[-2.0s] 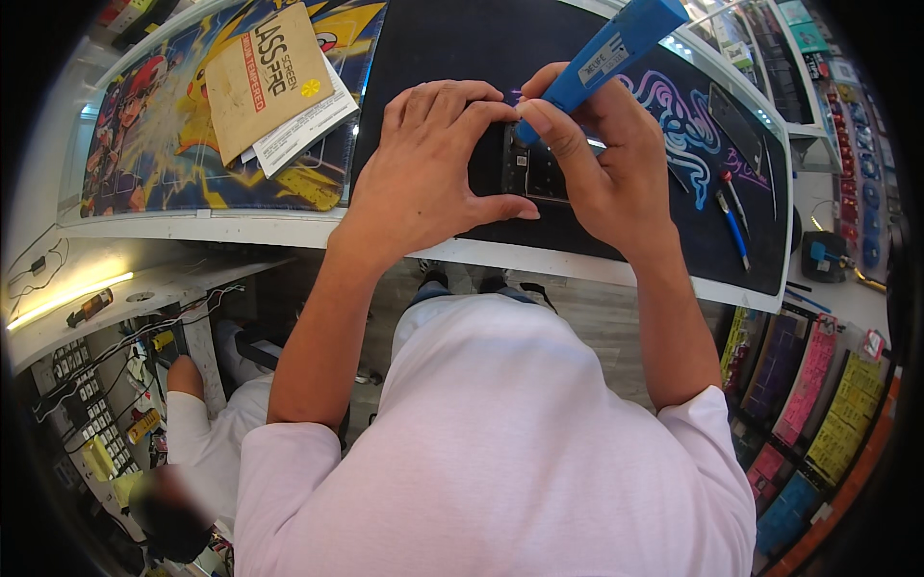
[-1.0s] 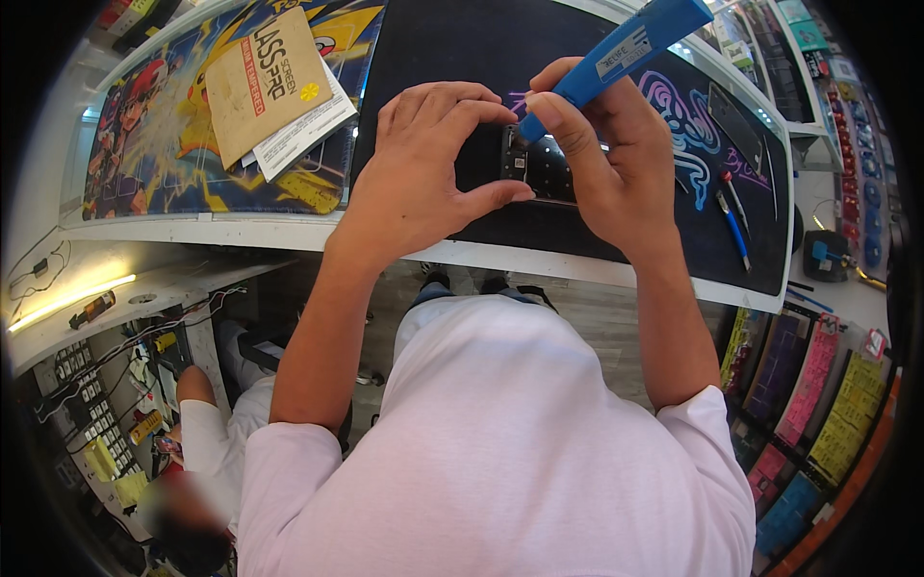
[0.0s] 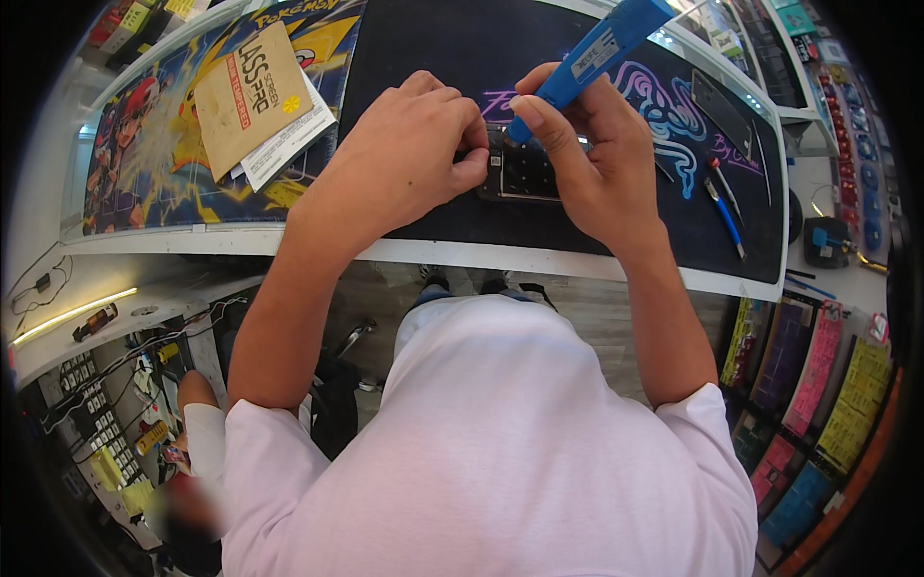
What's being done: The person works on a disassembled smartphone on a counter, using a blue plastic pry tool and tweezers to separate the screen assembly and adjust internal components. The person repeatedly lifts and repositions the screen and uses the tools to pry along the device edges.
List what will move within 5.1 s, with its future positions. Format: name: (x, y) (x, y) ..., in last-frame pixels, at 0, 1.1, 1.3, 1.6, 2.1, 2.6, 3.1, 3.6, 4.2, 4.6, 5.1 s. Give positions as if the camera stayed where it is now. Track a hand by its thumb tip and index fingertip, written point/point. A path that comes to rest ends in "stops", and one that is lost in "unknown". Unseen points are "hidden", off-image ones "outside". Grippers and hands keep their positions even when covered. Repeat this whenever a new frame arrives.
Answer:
blue electric screwdriver: (592, 61) (584, 68) (566, 76) (554, 72) (581, 70) (592, 67) (666, 67) (786, 158) (610, 102) (590, 90) (582, 92)
left hand: (470, 157)/(462, 143) (517, 87)/(504, 67) (566, 75)/(556, 63) (584, 83)/(584, 80) (489, 57)/(460, 54) (458, 144)/(441, 126) (517, 151)/(512, 131) (610, 84)/(613, 71) (497, 211)/(474, 115) stops
right hand: (513, 108)/(522, 89) (507, 119)/(521, 98) (504, 122)/(523, 103) (502, 124)/(514, 103) (507, 116)/(521, 93) (512, 112)/(525, 96) (596, 81)/(595, 63) (770, 142)/(751, 120) (533, 141)/(535, 120) (508, 133)/(514, 113) (495, 145)/(505, 123)

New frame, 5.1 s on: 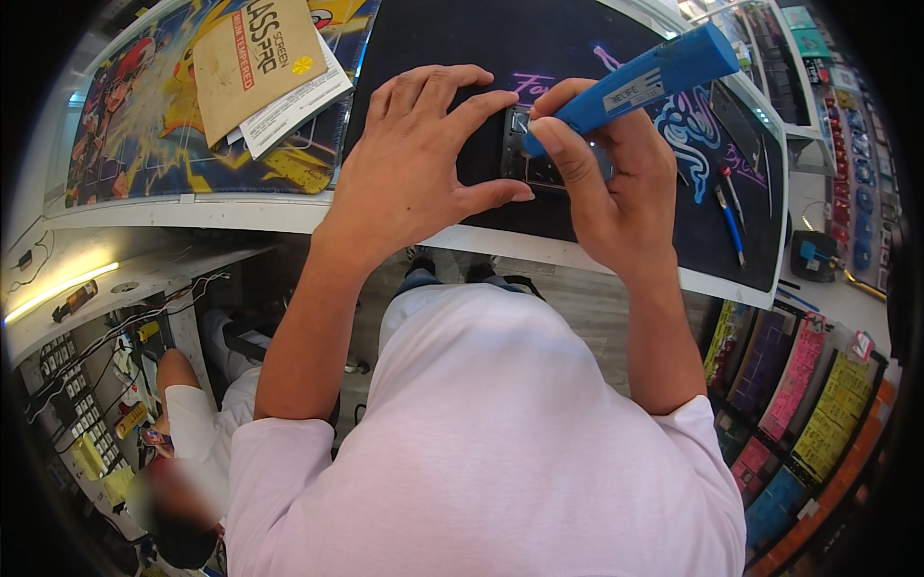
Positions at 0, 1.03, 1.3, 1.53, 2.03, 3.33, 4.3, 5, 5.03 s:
blue electric screwdriver: (630, 88) (630, 86) (629, 84) (630, 84) (634, 87) (824, 232) (758, 205) (765, 226) (765, 226)
right hand: (534, 129)/(543, 107) (536, 129)/(544, 106) (536, 127)/(543, 104) (535, 127)/(542, 103) (539, 125)/(547, 105) (817, 217)/(802, 189) (753, 227)/(761, 217) (424, 319)/(461, 221) (415, 316)/(451, 218)

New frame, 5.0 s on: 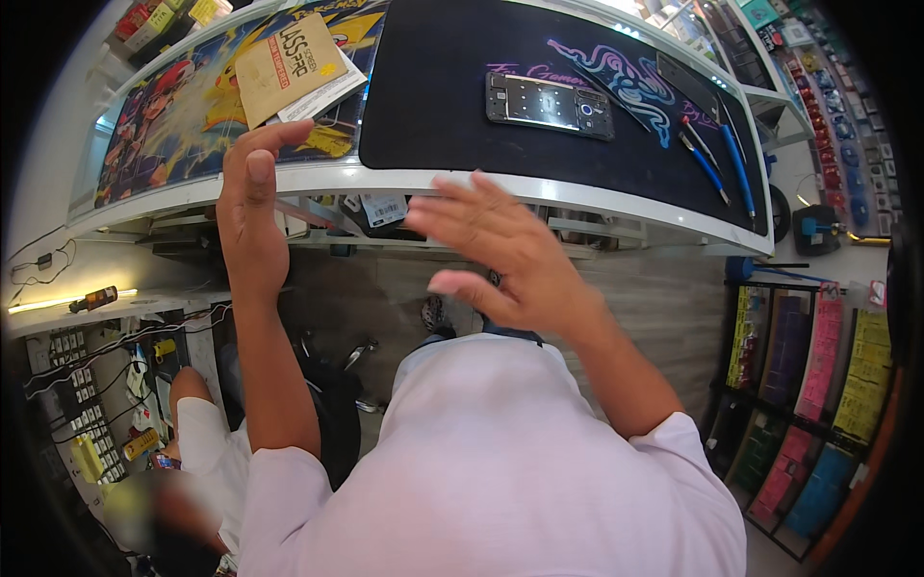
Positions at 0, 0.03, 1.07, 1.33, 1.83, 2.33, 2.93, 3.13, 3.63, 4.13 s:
blue electric screwdriver: (736, 167) (736, 167) (736, 167) (736, 167) (736, 167) (736, 167) (733, 166) (792, 158) (725, 75) (619, 42)
left hand: (254, 145)/(298, 121) (246, 155)/(293, 131) (190, 212)/(230, 190) (184, 127)/(234, 74) (163, 189)/(160, 178) (429, 38)/(417, 39) (486, 25)/(475, 26) (492, 18)/(479, 18) (516, 40)/(512, 32) (485, 150)/(533, 49)
right hand: (431, 270)/(456, 178) (423, 265)/(448, 175) (360, 227)/(375, 159) (257, 332)/(194, 284) (212, 425)/(171, 371) (683, 178)/(695, 160) (727, 175)/(734, 176) (791, 162)/(779, 149) (713, 78)/(689, 62) (576, 57)/(565, 47)

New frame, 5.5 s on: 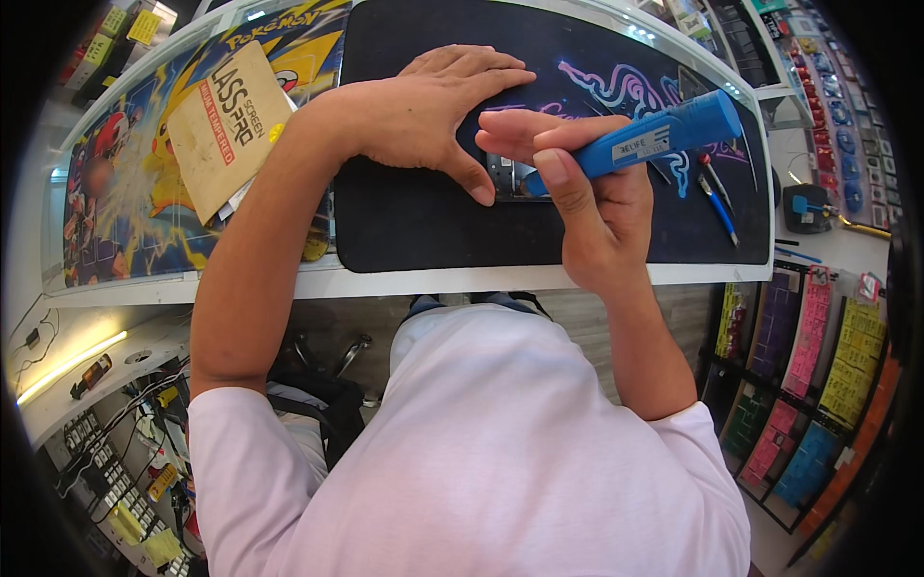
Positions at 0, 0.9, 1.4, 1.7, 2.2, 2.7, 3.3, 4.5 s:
blue electric screwdriver: (632, 143) (631, 144) (622, 148) (624, 148) (720, 137) (763, 136) (751, 157) (642, 101)
left hand: (474, 187)/(527, 74) (477, 190)/(526, 73) (480, 188)/(524, 72) (477, 187)/(526, 73) (521, 197)/(540, 135) (535, 114)/(524, 104) (542, 92)/(542, 90) (494, 211)/(485, 116)
right hand: (552, 158)/(537, 134) (546, 161)/(531, 136) (541, 161)/(523, 135) (542, 160)/(527, 132) (659, 113)/(639, 95) (751, 121)/(714, 92) (737, 143)/(724, 127) (552, 144)/(554, 81)

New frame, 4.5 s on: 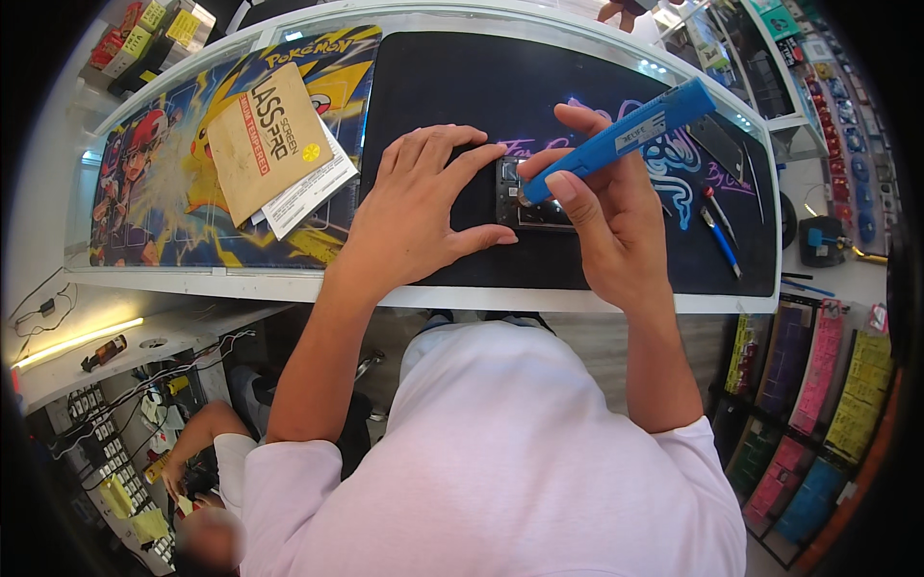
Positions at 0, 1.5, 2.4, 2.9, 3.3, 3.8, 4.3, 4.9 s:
blue electric screwdriver: (618, 141) (599, 155) (578, 159) (586, 144) (588, 145) (591, 144) (591, 149) (602, 132)
right hand: (550, 179)/(558, 120) (531, 192)/(535, 162) (527, 190)/(532, 166) (524, 189)/(529, 159) (525, 188)/(528, 159) (528, 188)/(533, 155) (524, 191)/(534, 155) (533, 168)/(541, 139)

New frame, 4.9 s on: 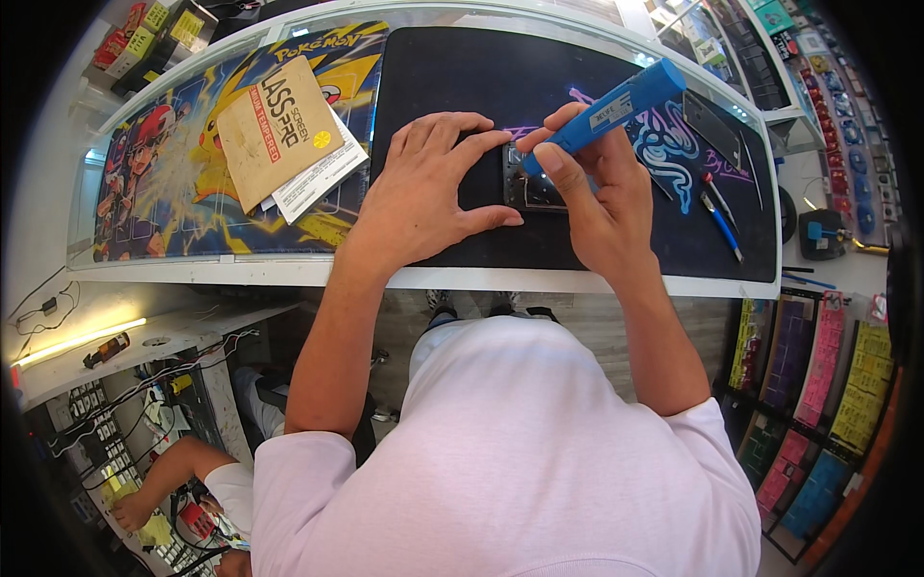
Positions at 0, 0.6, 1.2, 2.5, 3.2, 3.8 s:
blue electric screwdriver: (603, 115) (585, 105) (585, 106) (593, 109) (740, 188) (743, 231)
left hand: (510, 218)/(500, 135) (510, 219)/(500, 136) (512, 218)/(501, 136) (494, 203)/(497, 152) (514, 158)/(517, 152) (600, 118)/(601, 111)
right hand: (539, 149)/(545, 124) (526, 142)/(535, 118) (527, 145)/(536, 120) (532, 143)/(544, 115) (722, 177)/(721, 161) (732, 220)/(729, 206)

